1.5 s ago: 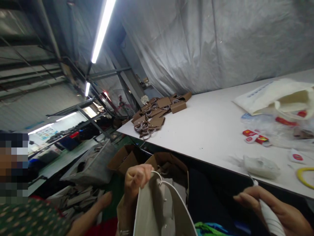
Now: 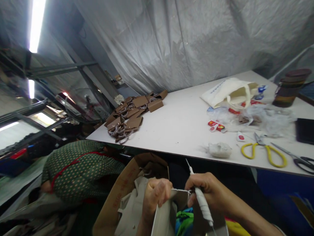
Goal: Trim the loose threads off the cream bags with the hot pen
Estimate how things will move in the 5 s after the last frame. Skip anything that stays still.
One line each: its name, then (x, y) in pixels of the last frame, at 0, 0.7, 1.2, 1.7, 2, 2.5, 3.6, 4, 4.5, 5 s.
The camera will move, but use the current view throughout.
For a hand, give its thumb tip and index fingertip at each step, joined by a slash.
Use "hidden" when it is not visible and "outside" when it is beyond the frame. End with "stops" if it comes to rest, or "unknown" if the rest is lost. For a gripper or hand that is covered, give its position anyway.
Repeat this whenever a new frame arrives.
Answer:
white hot pen: (202, 201) (213, 187) (217, 176) (250, 164) (240, 155) (224, 155) (236, 151) (234, 154) (241, 167) (239, 154)
cream leather bag: (178, 215) (197, 204) (208, 189) (198, 172) (210, 172) (212, 172) (214, 179) (215, 180) (215, 176) (210, 173)
left hand: (162, 180)/(159, 208) (200, 198)/(207, 178) (207, 173)/(205, 172) (195, 154)/(192, 160) (205, 157)/(202, 163) (206, 161)/(205, 163) (212, 164)/(210, 166) (214, 166)/(211, 168) (212, 165)/(209, 167) (203, 157)/(201, 161)
right hand: (190, 199)/(190, 201) (198, 179)/(206, 186) (204, 168)/(206, 175) (230, 154)/(226, 152) (224, 148)/(223, 150) (215, 148)/(214, 149) (223, 150)/(221, 159) (222, 151)/(222, 163) (222, 160)/(220, 169) (223, 148)/(222, 150)

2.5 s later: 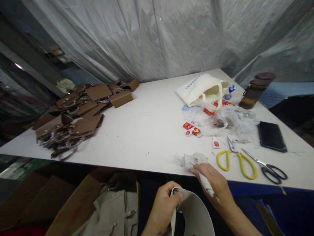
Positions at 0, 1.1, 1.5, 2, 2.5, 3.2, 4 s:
white hot pen: (206, 183) (220, 181) (218, 183) (228, 205) (224, 184) (195, 174) (213, 180)
cream leather bag: (191, 214) (194, 227) (196, 231) (196, 226) (190, 218) (184, 222) (187, 227)
left hand: (184, 194)/(182, 195) (192, 200)/(188, 199) (193, 205)/(190, 204) (191, 203)/(187, 204) (180, 190)/(177, 192) (173, 191)/(171, 190) (176, 195)/(174, 191)
right hand: (194, 172)/(193, 171) (205, 179)/(202, 191) (204, 181)/(204, 195) (205, 195)/(200, 205) (205, 173)/(202, 174) (187, 169)/(193, 172) (195, 179)/(192, 188)

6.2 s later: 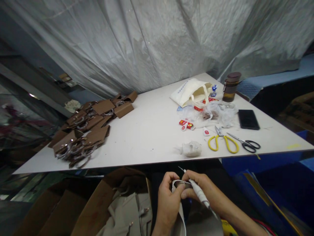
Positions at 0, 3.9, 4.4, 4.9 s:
white hot pen: (199, 191) (183, 204) (205, 210) outside
cream leather bag: (194, 213) (148, 230) (169, 223) outside
right hand: (180, 194)/(185, 190) (172, 209)/(171, 200) (190, 201)/(189, 198) (185, 229)/(183, 232)

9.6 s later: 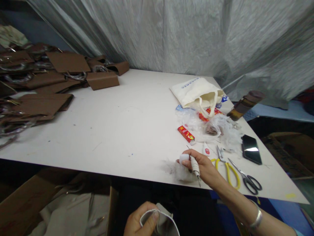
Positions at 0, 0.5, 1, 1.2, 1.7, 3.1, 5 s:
white hot pen: (195, 166) (197, 167) (203, 172) (203, 175) (204, 177) (214, 170) (188, 140)
small white bottle with red label: (184, 158) (186, 158) (192, 162) (193, 164) (193, 165) (199, 160) (179, 138)
right hand: (182, 161)/(183, 162) (183, 161)/(185, 162) (188, 164)/(189, 163) (190, 166)/(190, 162) (190, 166)/(190, 161) (201, 159)/(199, 155) (188, 135)/(180, 133)

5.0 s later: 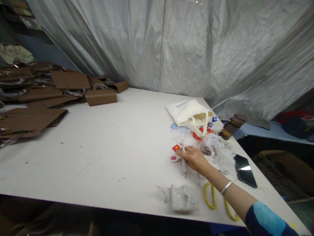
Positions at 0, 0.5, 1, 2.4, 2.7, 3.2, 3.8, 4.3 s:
white hot pen: (184, 161) (229, 185) (227, 228) outside outside outside (229, 230) (213, 220)
right hand: (184, 155)/(176, 153) (212, 173)/(201, 167) (205, 213)/(199, 213) outside outside outside (208, 217)/(201, 222) (195, 210)/(192, 212)

